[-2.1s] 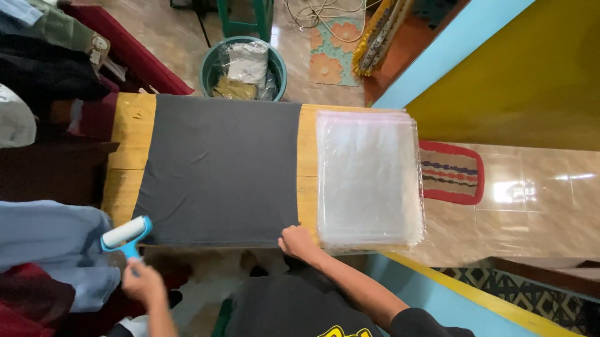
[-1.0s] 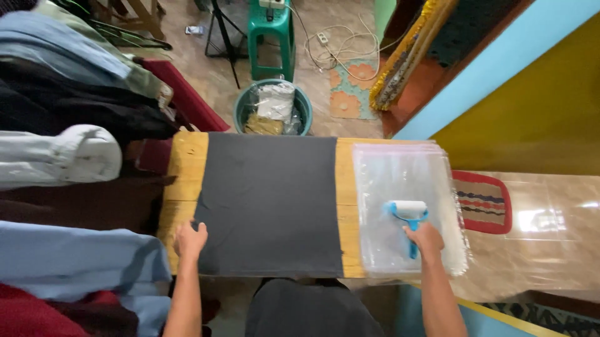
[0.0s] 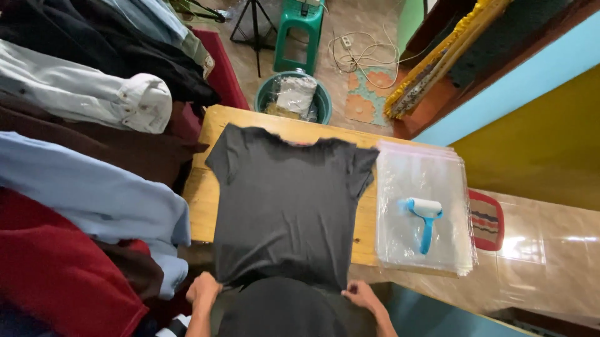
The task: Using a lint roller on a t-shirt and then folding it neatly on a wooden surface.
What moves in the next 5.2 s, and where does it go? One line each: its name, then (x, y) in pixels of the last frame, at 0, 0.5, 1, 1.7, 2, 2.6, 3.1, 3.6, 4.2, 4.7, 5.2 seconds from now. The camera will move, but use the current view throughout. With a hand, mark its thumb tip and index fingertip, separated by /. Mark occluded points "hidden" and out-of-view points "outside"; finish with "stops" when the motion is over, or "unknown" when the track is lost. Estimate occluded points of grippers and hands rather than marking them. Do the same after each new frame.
dark gray t-shirt: (289, 206) (293, 208) (286, 202) (290, 176) (286, 178) (282, 181) (276, 178) (270, 180) (268, 174) (269, 174) (275, 170)
left hand: (216, 286)/(211, 286) (261, 226)/(262, 221) (274, 174)/(275, 169) (292, 140)/(286, 123) (317, 146)/(318, 132) (309, 126)/(309, 130) (306, 164)/(298, 159) (275, 149)/(274, 148) (264, 136)/(263, 139) (271, 144)/(256, 143) (267, 145)/(265, 142)
right hand: (344, 291)/(348, 291) (343, 225)/(346, 217) (334, 172)/(347, 152) (350, 155)/(357, 154) (352, 157)/(361, 158) (316, 149)/(321, 153) (330, 151)/(325, 137) (324, 136)/(326, 136) (324, 132)/(323, 130) (321, 124)/(323, 126) (326, 118)/(328, 121)

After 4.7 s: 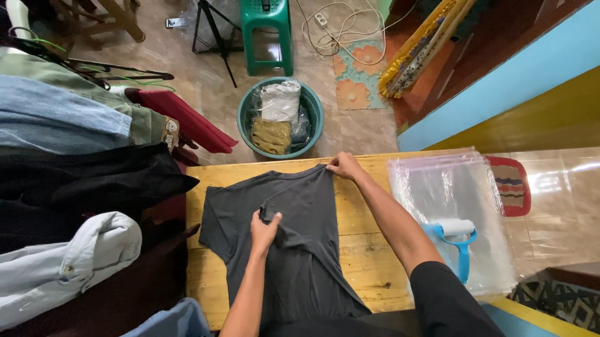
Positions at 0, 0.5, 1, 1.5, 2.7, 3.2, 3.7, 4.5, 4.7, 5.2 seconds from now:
dark gray t-shirt: (285, 245) (290, 240) (290, 237) (293, 238) (290, 237) (291, 239) (296, 253) (301, 258) (299, 241) (298, 247)
left hand: (279, 213)/(261, 210) (275, 214)/(271, 208) (286, 230)/(261, 213) (272, 200)/(263, 191) (303, 202)/(296, 177) (308, 206)/(294, 190) (332, 309)/(323, 299) (307, 317)/(300, 305) (298, 317)/(285, 293) (307, 282)/(302, 285)
right hand: (328, 168)/(329, 168) (331, 159)/(334, 161) (333, 157)/(335, 157) (310, 192)/(313, 178) (335, 273)/(350, 256) (357, 332)/(361, 323) outside (366, 302)/(369, 303) (363, 306)/(366, 298) (361, 315)/(369, 315)

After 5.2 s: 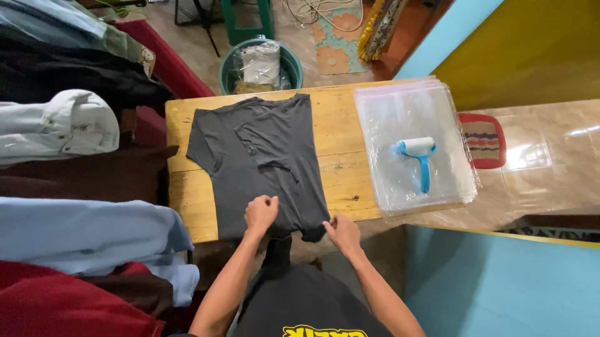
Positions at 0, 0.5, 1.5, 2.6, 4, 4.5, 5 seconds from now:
dark gray t-shirt: (264, 167) (268, 163) (266, 167) (268, 178) (261, 182) (256, 170) (270, 161)
left hand: (274, 198)/(271, 204) (264, 159)/(256, 159) (259, 153)/(257, 154) (310, 237)/(307, 247) (236, 186)/(234, 185) (233, 143)/(233, 139) (244, 121)/(240, 121)
right hand: (324, 225)/(332, 226) (301, 219)/(309, 220) (298, 219)/(302, 224) (323, 233)/(328, 239) (312, 142)/(319, 141) (305, 116)/(303, 110) (310, 97)/(310, 96)

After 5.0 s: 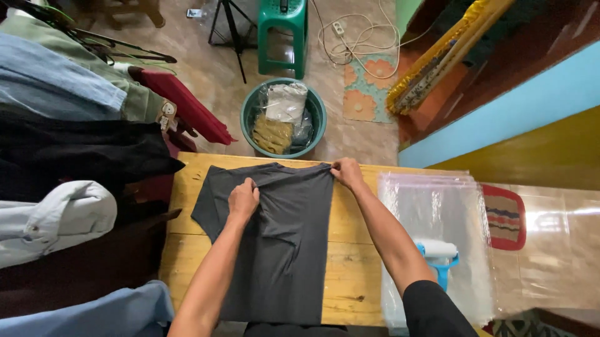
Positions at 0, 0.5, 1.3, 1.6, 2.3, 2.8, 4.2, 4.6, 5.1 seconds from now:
blue lint roller: (439, 261) (439, 261) (439, 261) (439, 261) (439, 261) (439, 261) (439, 261) (435, 261) (357, 264)
left hand: (256, 190)/(253, 188) (253, 187)/(253, 185) (273, 184)/(273, 183) (301, 182)/(305, 175) (327, 176)/(325, 175) (316, 172)/(319, 161) (302, 196)/(295, 173) (262, 297)/(260, 288) (337, 298)/(335, 283)
right hand: (331, 170)/(331, 168) (280, 211)/(288, 210) (279, 238)/(274, 222) (299, 231)/(305, 219) (316, 219)/(319, 224) (319, 223)/(324, 219) (338, 240)/(349, 227) (426, 277)/(439, 280) (357, 297)/(362, 295)

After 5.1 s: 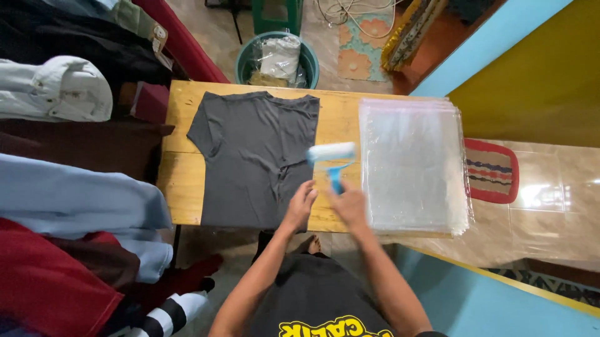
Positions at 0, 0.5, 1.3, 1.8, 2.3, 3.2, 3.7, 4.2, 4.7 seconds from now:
blue lint roller: (333, 163) (277, 158) (292, 94) (221, 110) (210, 95) (256, 191) (260, 166) (228, 183) (228, 183)
left hand: (314, 191)/(314, 183) (278, 165)/(281, 169) (294, 103)/(296, 105) (229, 125)/(222, 129) (219, 106)/(211, 109) (271, 199)/(268, 211) (272, 176)/(263, 174) (263, 206)/(262, 194) (294, 194)/(291, 197)
right hand: (332, 190)/(338, 192) (287, 183)/(296, 161) (275, 171)/(282, 150) (285, 131)/(302, 117) (297, 110)/(314, 95) (309, 242)/(312, 232) (301, 230)/(301, 231) (306, 227)/(312, 232) (311, 233)/(316, 244)

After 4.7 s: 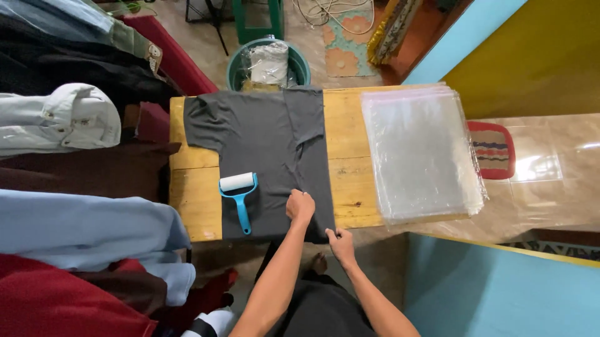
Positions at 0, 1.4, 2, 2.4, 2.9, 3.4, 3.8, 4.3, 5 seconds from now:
blue lint roller: (238, 192) (238, 196) (309, 159) (303, 213) (230, 158) (227, 132) (300, 146) (308, 243) (317, 227)
left hand: (304, 194)/(302, 197) (250, 215)/(233, 210) (320, 169)/(312, 171) (306, 223)/(304, 228) (236, 170)/(224, 163) (235, 140)/(228, 142) (300, 156)/(302, 160) (313, 256)/(317, 263) (326, 241)/(328, 245)
right hand: (329, 230)/(335, 241) (339, 238)/(338, 235) (321, 260)/(319, 239) (343, 210)/(341, 206) (286, 135)/(294, 117) (298, 109)/(308, 94) (306, 255)/(302, 239) (336, 247)/(347, 233) (334, 242)/(331, 244)

